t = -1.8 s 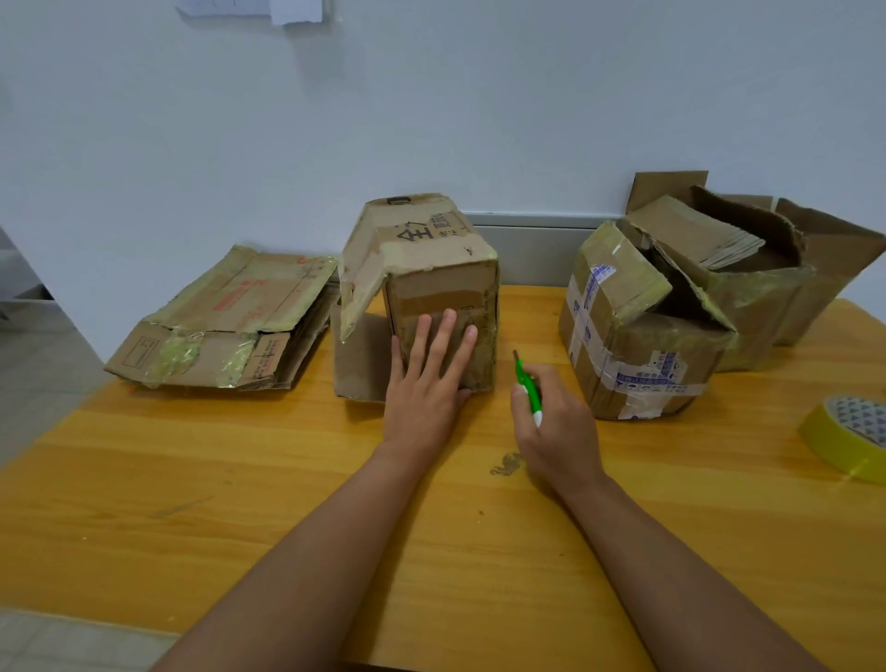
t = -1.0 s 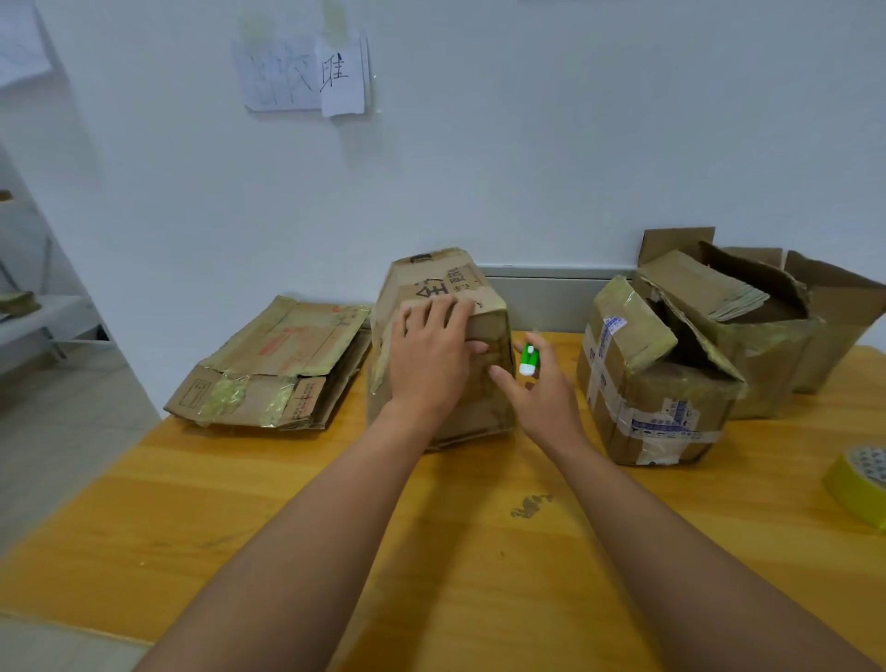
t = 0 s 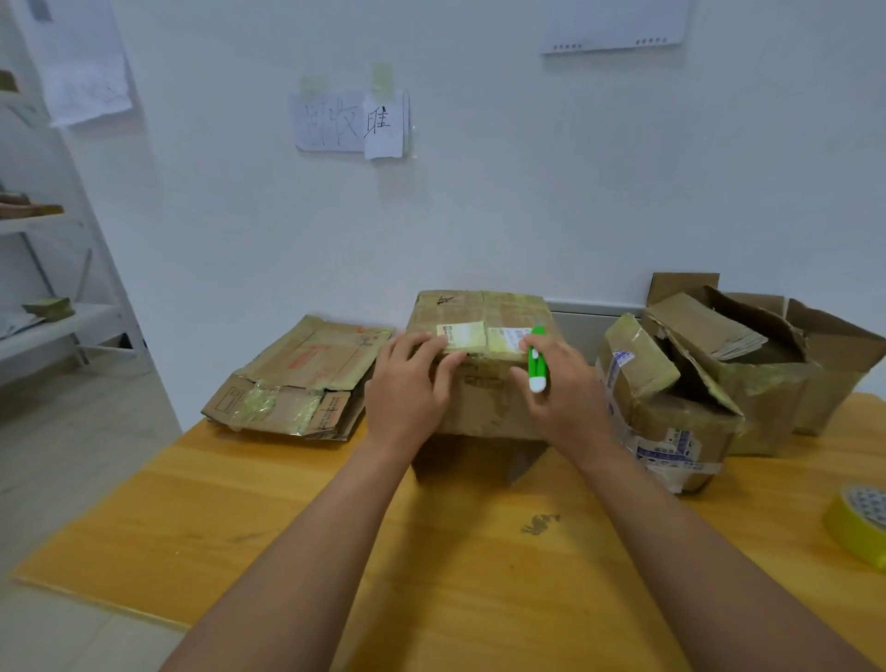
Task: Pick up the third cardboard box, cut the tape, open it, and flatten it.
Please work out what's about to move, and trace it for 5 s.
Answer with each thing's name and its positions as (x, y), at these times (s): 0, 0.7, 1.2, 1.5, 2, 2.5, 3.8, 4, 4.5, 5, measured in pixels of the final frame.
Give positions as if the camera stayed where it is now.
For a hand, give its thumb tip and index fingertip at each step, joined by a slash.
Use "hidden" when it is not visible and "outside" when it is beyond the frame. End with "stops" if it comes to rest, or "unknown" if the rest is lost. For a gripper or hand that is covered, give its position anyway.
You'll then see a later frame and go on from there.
cardboard box with black Chinese print: (482, 377) (480, 376) (475, 376) (476, 375) (482, 376) (481, 376) (471, 375) (470, 375) (467, 376) (463, 373)
green utility knife: (537, 359) (525, 344) (514, 350) (528, 329) (507, 307) (497, 306) (490, 320) (491, 324) (530, 310) (514, 337)
left hand: (454, 353)/(443, 346) (446, 333)/(432, 346) (447, 350)/(426, 348) (487, 349)/(466, 325) (498, 367)/(455, 341) (499, 375)/(454, 341) (489, 376)/(445, 347) (492, 374)/(448, 349) (475, 362)/(453, 331) (438, 335)/(441, 322)
right hand: (514, 371)/(524, 344) (488, 353)/(509, 322) (479, 350)/(498, 331) (504, 326)/(505, 309) (495, 310)/(485, 306) (488, 307)/(481, 319) (480, 316)/(492, 340) (484, 317)/(489, 341) (518, 310)/(503, 299) (475, 358)/(489, 312)

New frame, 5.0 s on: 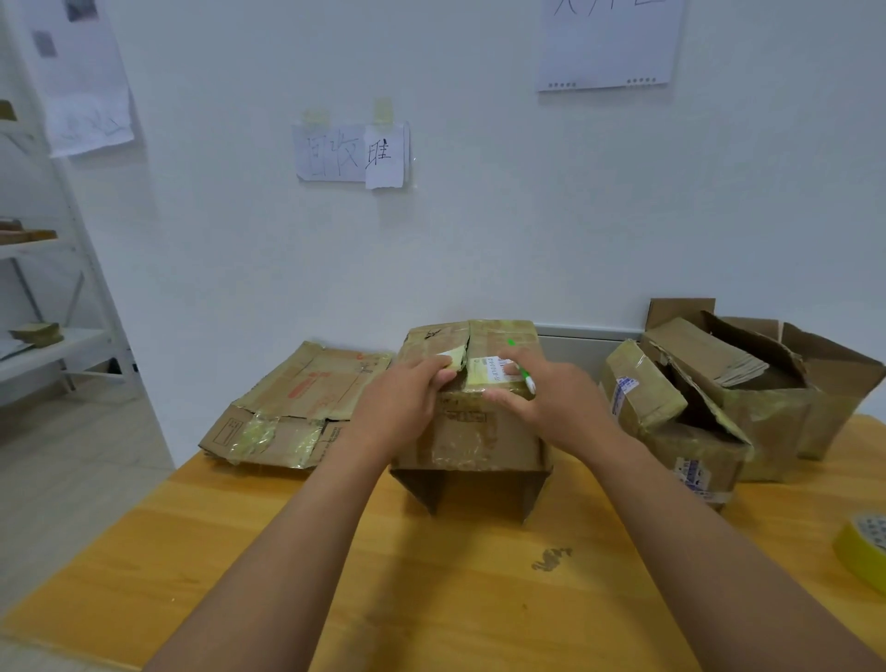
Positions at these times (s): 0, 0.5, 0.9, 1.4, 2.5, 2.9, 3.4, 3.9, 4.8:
cardboard box with black Chinese print: (471, 405) (500, 419) (517, 444) (519, 444) (513, 448) stops
green utility knife: (522, 369) (543, 389) (553, 416) (560, 400) (552, 475) (541, 503) (530, 489) (531, 488) (524, 464)
left hand: (446, 367)/(447, 353) (456, 370)/(460, 362) (500, 432)/(493, 415) (469, 427)/(487, 382) (490, 462)/(497, 448) (474, 476)/(496, 453) (472, 478)/(501, 449) (474, 478)/(501, 448) (476, 479)/(503, 441)
right hand: (484, 390)/(496, 343) (504, 407)/(520, 362) (504, 440)/(540, 393) (507, 434)/(552, 393) (546, 478)/(538, 457) (538, 508)/(523, 485) (529, 498)/(515, 474) (532, 501)/(515, 473) (550, 497)/(535, 464)

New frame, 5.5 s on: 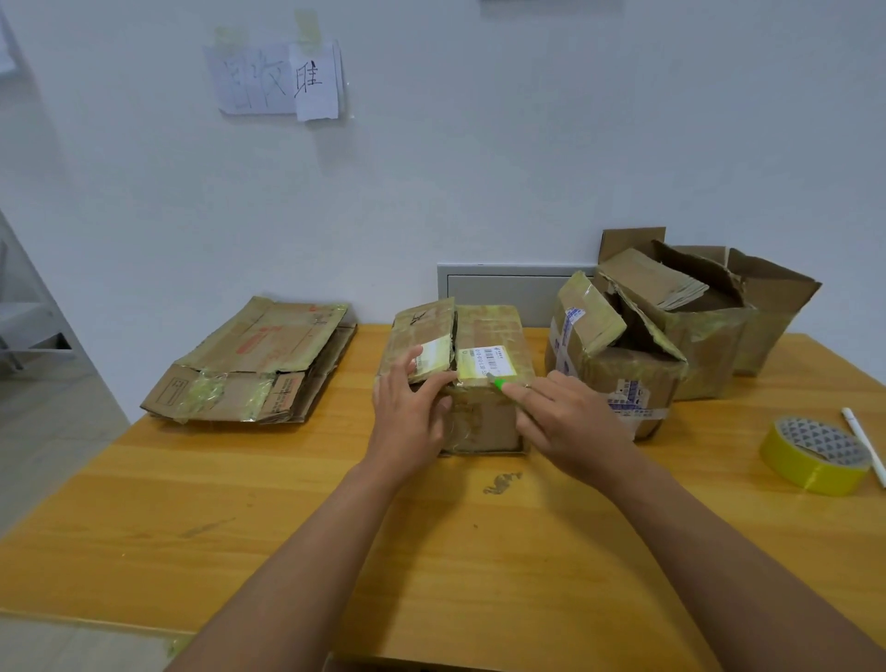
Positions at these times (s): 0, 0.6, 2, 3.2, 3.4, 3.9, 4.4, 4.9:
cardboard box with black Chinese print: (457, 377) (455, 377) (457, 375) (459, 372) (458, 369) (454, 367) (454, 343) (441, 361)
green utility knife: (501, 385) (488, 396) (485, 393) (536, 384) (526, 341) (505, 314) (535, 240) (410, 267)
left hand: (445, 401)/(451, 376) (434, 410)/(454, 381) (446, 415)/(453, 375) (462, 414)/(462, 357) (453, 402)/(455, 349) (451, 371)/(447, 328) (392, 357)/(392, 321) (391, 433)/(373, 374)
right hand: (521, 408)/(508, 388) (513, 422)/(497, 398) (506, 413)/(496, 387) (544, 395)/(537, 368) (526, 368)/(513, 347) (495, 347)/(493, 327) (510, 274)/(514, 260) (404, 317)/(401, 291)

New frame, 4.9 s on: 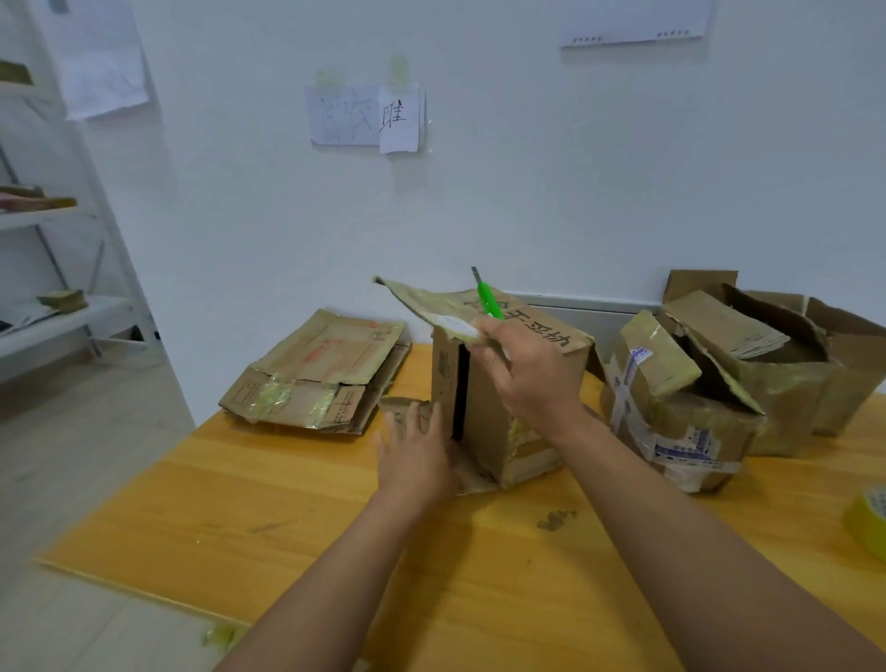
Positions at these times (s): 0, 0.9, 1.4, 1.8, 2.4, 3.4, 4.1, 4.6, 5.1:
cardboard box with black Chinese print: (505, 391) (496, 390) (497, 395) (502, 398) (486, 397) (474, 401) (438, 397) (458, 411) (431, 439)
green utility knife: (487, 299) (526, 316) (531, 318) (538, 321) (557, 317) (553, 324) (544, 369) (559, 335) (624, 324)
left hand: (449, 457)/(434, 396) (517, 396)/(459, 360) (439, 395)/(449, 427) (471, 373)/(413, 340) (409, 378)/(421, 373) (432, 375)/(398, 322) (489, 394)/(464, 372) (441, 370)/(438, 351) (433, 364)/(420, 389)
right hand: (478, 346)/(475, 321) (482, 327)/(504, 323) (487, 335)/(508, 310) (499, 351)/(515, 310) (528, 334)/(535, 306) (528, 372)/(530, 322) (508, 420)/(517, 362) (540, 366)/(540, 343) (567, 349)/(598, 302)

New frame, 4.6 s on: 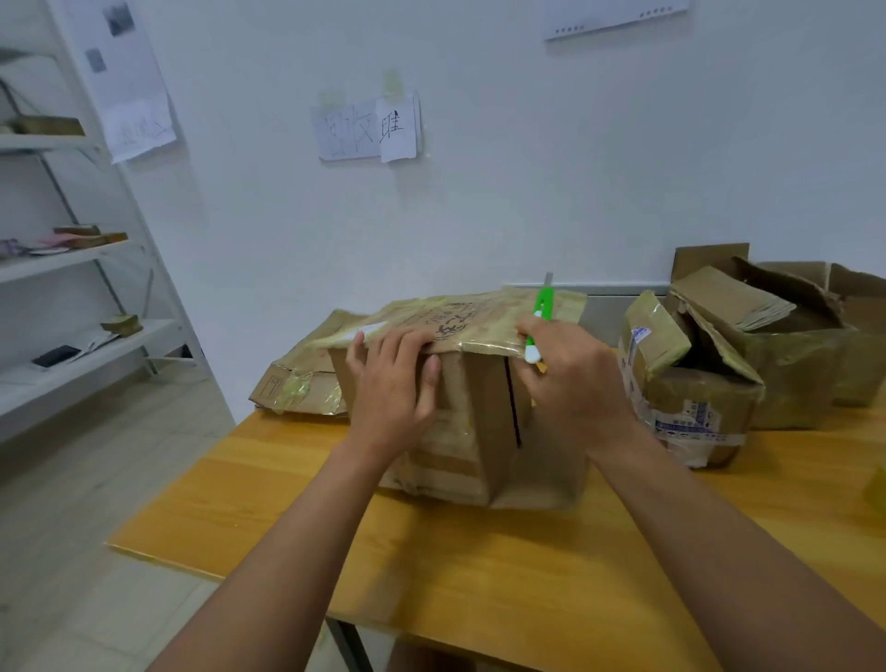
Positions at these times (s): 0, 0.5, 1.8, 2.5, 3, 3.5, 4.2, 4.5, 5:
cardboard box with black Chinese print: (450, 395) (424, 421) (462, 411) (477, 413) (488, 421) (482, 421) (481, 431) (488, 438) (490, 451)
green utility knife: (540, 317) (593, 301) (566, 354) (593, 361) (574, 338) (529, 368) (536, 382) (545, 396) (546, 415)
left hand: (432, 358)/(431, 341) (420, 352)/(413, 376) (460, 366)/(338, 333) (438, 418)/(427, 342) (509, 463)/(489, 379) (465, 435)/(438, 397) (478, 449)/(445, 405) (476, 455)/(456, 421) (488, 434)/(475, 393)
right hand: (524, 348)/(523, 326) (542, 329)/(569, 283) (541, 367)/(540, 334) (560, 364)/(575, 341) (537, 356)/(547, 329) (496, 398)/(507, 361) (527, 398)/(524, 383) (493, 432)/(533, 387) (498, 442)/(533, 407)

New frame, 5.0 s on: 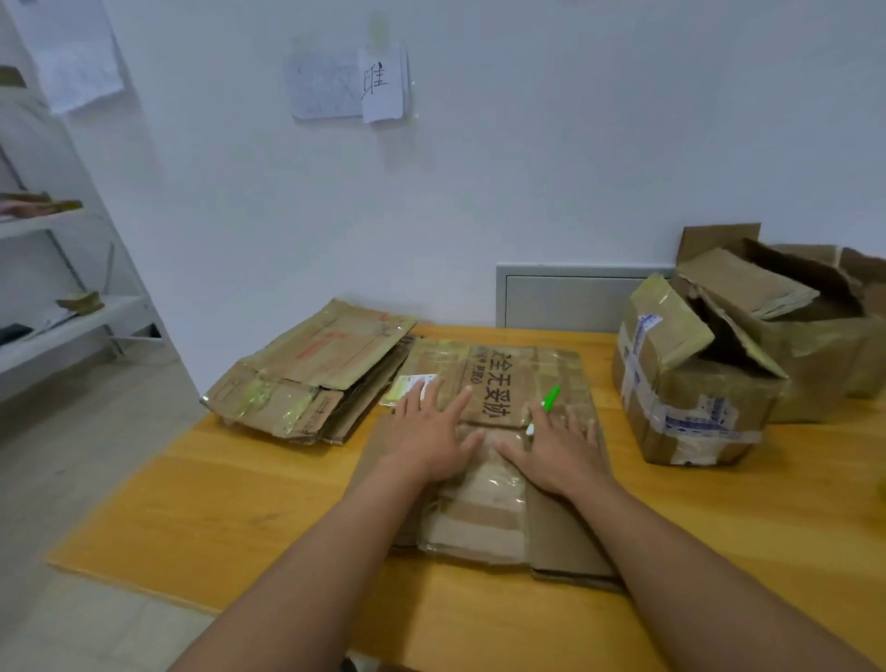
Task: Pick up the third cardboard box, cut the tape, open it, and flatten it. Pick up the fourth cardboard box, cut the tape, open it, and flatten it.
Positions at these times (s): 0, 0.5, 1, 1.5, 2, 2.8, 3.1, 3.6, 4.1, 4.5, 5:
cardboard box with black Chinese print: (485, 446) (490, 440) (492, 437) (488, 427) (499, 434) (330, 327) (329, 362) (332, 369) (326, 358) stops
green utility knife: (545, 407) (541, 396) (539, 402) (540, 424) (563, 465) (399, 333) (388, 362) (369, 346) (495, 284) (769, 296) (802, 337)
small cardboard box with white and blue tape: (696, 376) (696, 376) (696, 376) (696, 376) (696, 376) (696, 376) (696, 376) (696, 376) (696, 376) (696, 376) (653, 375)
left hand: (483, 428)/(468, 383) (493, 430)/(474, 394) (495, 433)/(476, 397) (469, 436)/(416, 397) (427, 431)/(411, 382) (268, 338)/(243, 305) (331, 367)/(322, 346) (339, 382)/(328, 362) (473, 345)/(463, 298) (699, 405)/(666, 318) (672, 360)/(638, 305)
right hand: (494, 436)/(530, 398) (505, 419)/(528, 388) (501, 431)/(526, 395) (486, 474)/(525, 416) (488, 526)/(542, 448) (359, 361)/(385, 330) (346, 384)/(379, 363) (340, 370)/(360, 342) (479, 328)/(477, 282) (708, 346)/(736, 286) (712, 393)/(768, 313)

